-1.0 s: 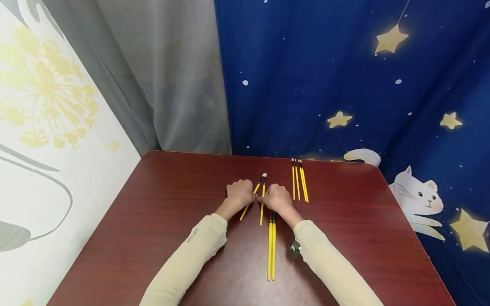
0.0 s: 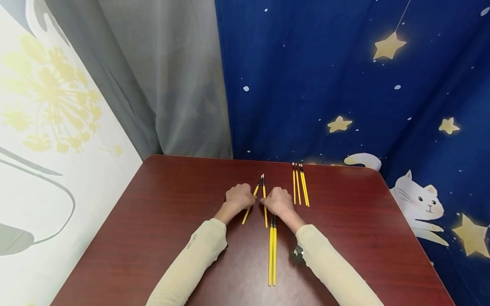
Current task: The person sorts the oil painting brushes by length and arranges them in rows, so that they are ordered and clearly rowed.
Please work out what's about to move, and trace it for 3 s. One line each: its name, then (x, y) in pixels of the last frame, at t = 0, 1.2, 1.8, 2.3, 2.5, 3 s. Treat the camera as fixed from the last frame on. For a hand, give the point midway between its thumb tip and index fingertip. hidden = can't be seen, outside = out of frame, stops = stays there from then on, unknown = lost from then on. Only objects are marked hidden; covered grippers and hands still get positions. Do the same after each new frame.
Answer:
yellow-handled paintbrush: (253, 200) (247, 181) stops
yellow-handled paintbrush: (265, 201) (257, 182) stops
left hand: (248, 200) (242, 182) stops
right hand: (261, 204) (253, 185) stops

